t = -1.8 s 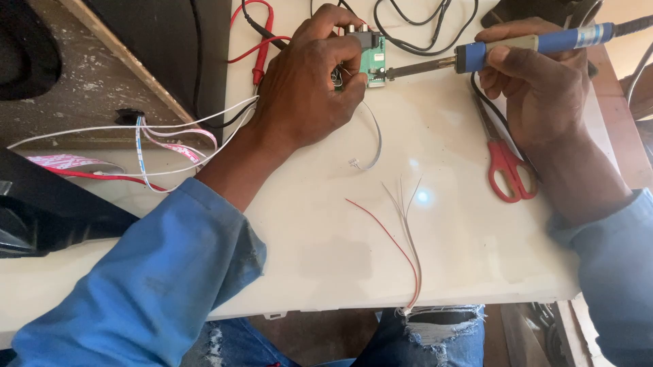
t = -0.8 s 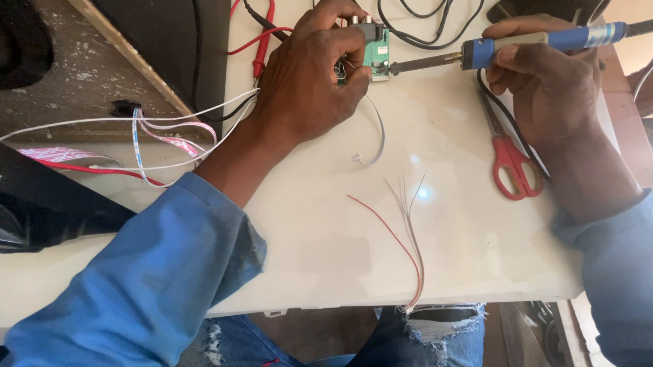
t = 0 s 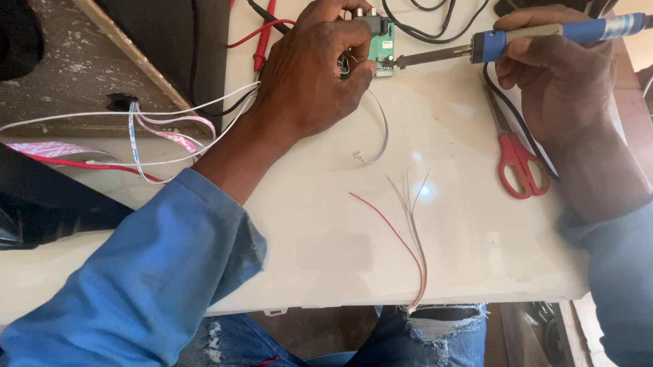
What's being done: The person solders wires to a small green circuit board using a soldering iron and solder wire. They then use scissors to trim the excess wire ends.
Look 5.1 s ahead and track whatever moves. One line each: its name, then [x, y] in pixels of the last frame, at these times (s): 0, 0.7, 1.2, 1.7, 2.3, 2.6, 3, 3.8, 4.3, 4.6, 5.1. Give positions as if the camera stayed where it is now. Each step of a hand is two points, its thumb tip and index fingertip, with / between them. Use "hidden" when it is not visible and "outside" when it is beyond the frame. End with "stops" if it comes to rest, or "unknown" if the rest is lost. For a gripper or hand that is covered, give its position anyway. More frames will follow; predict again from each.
right hand: [515, 47]/[503, 26] [514, 60]/[504, 35] [519, 34]/[503, 29] [514, 30]/[499, 29] [513, 31]/[499, 29] [511, 36]/[499, 30] [513, 35]/[499, 28] [512, 36]/[498, 29] [513, 35]/[499, 30] [511, 36]/[504, 37] [513, 36]/[513, 39]

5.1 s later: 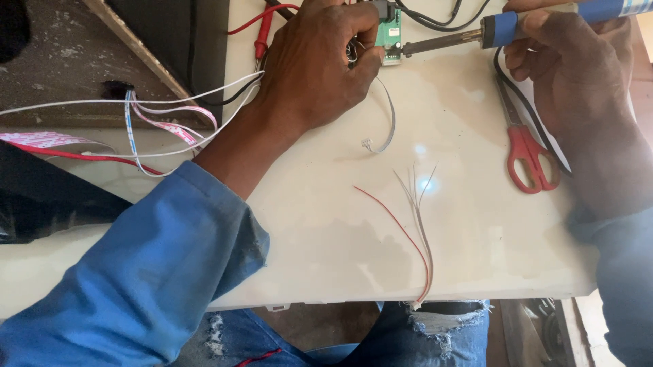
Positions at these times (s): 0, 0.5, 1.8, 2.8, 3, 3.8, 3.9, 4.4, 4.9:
blue soldering iron: [527, 25] [541, 19] [554, 15] [543, 17] [540, 19] stops
left hand: [374, 56]/[360, 57] [375, 51]/[359, 56] [387, 48]/[369, 54] [386, 46]/[372, 54] [385, 46]/[371, 56] [381, 47]/[366, 53] [382, 48]/[368, 53] [380, 52]/[365, 58] [379, 45]/[366, 54]
right hand: [529, 21]/[529, 25] [549, 15]/[530, 10] [557, 13]/[535, 7] [541, 14]/[522, 6] [538, 15]/[521, 9] stops

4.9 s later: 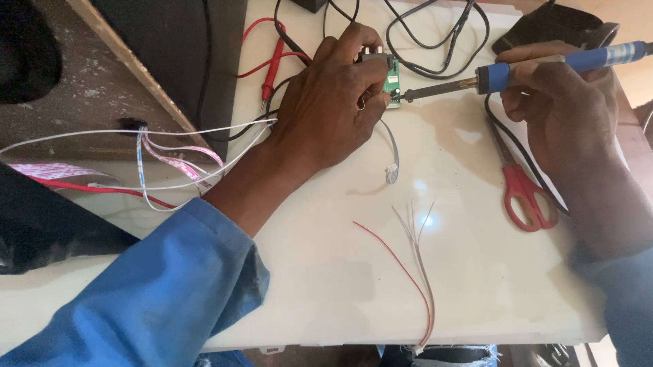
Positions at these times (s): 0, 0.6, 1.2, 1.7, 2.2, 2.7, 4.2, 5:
blue soldering iron: [523, 73] [524, 73] [526, 73] [542, 68] [545, 66] [545, 69] [535, 74] [527, 76]
small green circuit board: [390, 81] [390, 79] [391, 80] [394, 81] [401, 86] [401, 92] stops
left hand: [377, 92]/[365, 100] [380, 93]/[368, 97] [380, 92]/[370, 94] [383, 95]/[370, 96] [400, 95]/[389, 95] [389, 97]/[381, 107] [372, 103]/[377, 105] [373, 103]/[376, 106]
right hand: [524, 71]/[506, 60] [525, 70]/[506, 60] [528, 69]/[509, 61] [545, 65]/[526, 57] [552, 63]/[532, 61] [551, 67]/[532, 62] [537, 74]/[519, 72] [531, 72]/[511, 66]

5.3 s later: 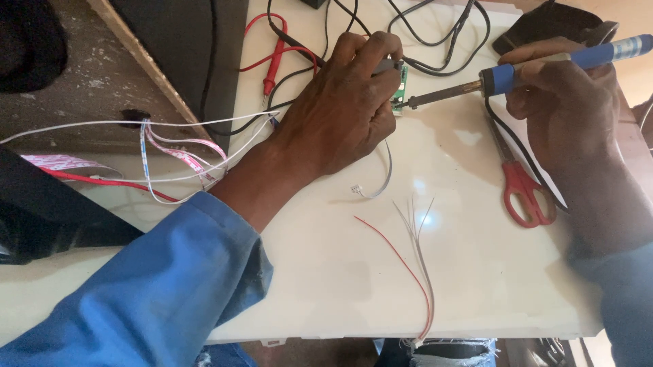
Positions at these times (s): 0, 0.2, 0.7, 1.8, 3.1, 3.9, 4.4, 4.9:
blue soldering iron: [527, 73] [528, 73] [527, 74] [528, 72] [554, 63] [569, 58] [569, 41] [591, 1]
red and white wires with connector: [422, 271] [422, 271] [422, 271] [422, 271] [422, 271] [422, 271] [426, 307] [395, 158]
coil of solder wire: hidden hidden hidden hidden hidden [376, 106] [359, 145] [344, 178]
left hand: [376, 97]/[378, 103] [376, 99]/[379, 102] [378, 100]/[377, 102] [377, 98]/[378, 101] [387, 90]/[385, 95] [422, 68]/[391, 85] [427, 235]/[418, 233] [437, 79]/[425, 88]
right hand: [529, 71]/[511, 63] [530, 68]/[510, 63] [527, 68]/[511, 62] [533, 69]/[511, 63] [564, 61]/[541, 59] [582, 49]/[554, 53] [586, 35]/[551, 28] [598, 4]/outside

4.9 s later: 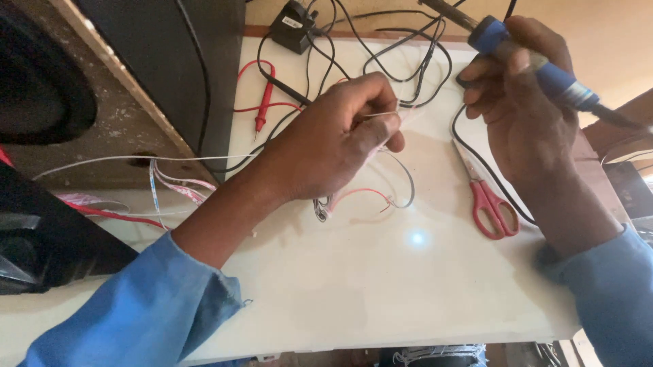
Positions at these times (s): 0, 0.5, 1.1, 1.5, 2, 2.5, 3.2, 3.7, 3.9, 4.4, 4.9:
blue soldering iron: [513, 55] [451, 60] [464, 57] [473, 56] [474, 63] [464, 69] [463, 74] [465, 73] [466, 73] [467, 78] [481, 77]
red and white wires with connector: [359, 190] [381, 108] [375, 125] [389, 111] [400, 101] [400, 100] [396, 102] [393, 101] [395, 102] [389, 98] [375, 92]
coil of solder wire: [322, 207] [321, 196] [329, 186] [336, 178] [397, 104] [409, 109] [405, 111] [401, 109] [406, 112] [354, 152] [396, 116]
left hand: [393, 123]/[384, 130] [377, 109]/[369, 119] [355, 73]/[346, 104] [363, 65]/[387, 64] [389, 108]/[382, 136] [391, 114]/[405, 117] [387, 116]/[401, 117] [386, 116]/[397, 126] [389, 119]/[401, 125] [392, 124]/[407, 115] [384, 120]/[387, 133]
right hand: [517, 59]/[512, 26] [402, 104]/[435, 40] [405, 100]/[449, 38] [410, 93]/[462, 33] [410, 96]/[463, 43] [402, 107]/[452, 45] [400, 107]/[453, 51] [399, 107]/[454, 52] [403, 104]/[457, 50] [406, 103]/[457, 55] [431, 88]/[472, 52]

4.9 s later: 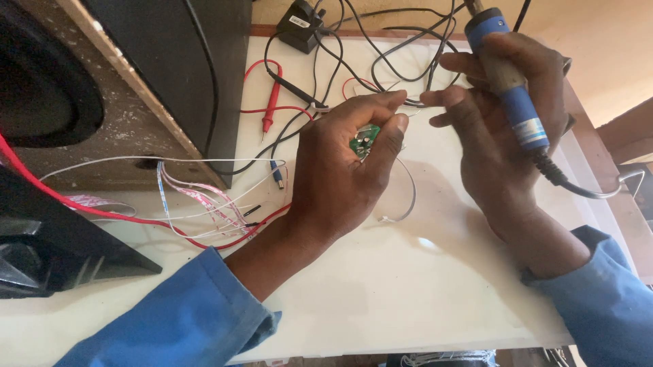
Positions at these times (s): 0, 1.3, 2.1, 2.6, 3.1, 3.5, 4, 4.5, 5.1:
blue soldering iron: [504, 73] [548, 100] [547, 95] [542, 95] [537, 96] [537, 98] [541, 97] [544, 94] [535, 95]
red and white wires with connector: [393, 90] [384, 93] [372, 90] stops
coil of solder wire: [413, 114] [403, 119] [399, 113] stops
left hand: [401, 118]/[402, 132] [391, 128]/[392, 139] [388, 121]/[392, 136] [384, 122]/[390, 138] [381, 121]/[385, 137] [383, 122]/[388, 137] [385, 123]/[389, 137] [382, 119]/[393, 130] [383, 119]/[392, 132]
right hand: [450, 85]/[495, 47] [587, 85]/[547, 88] [585, 80]/[540, 85] [575, 82]/[535, 83] [570, 87]/[528, 85] [572, 85]/[527, 85] [574, 86]/[529, 85] [575, 80]/[532, 81] [568, 84]/[524, 83]

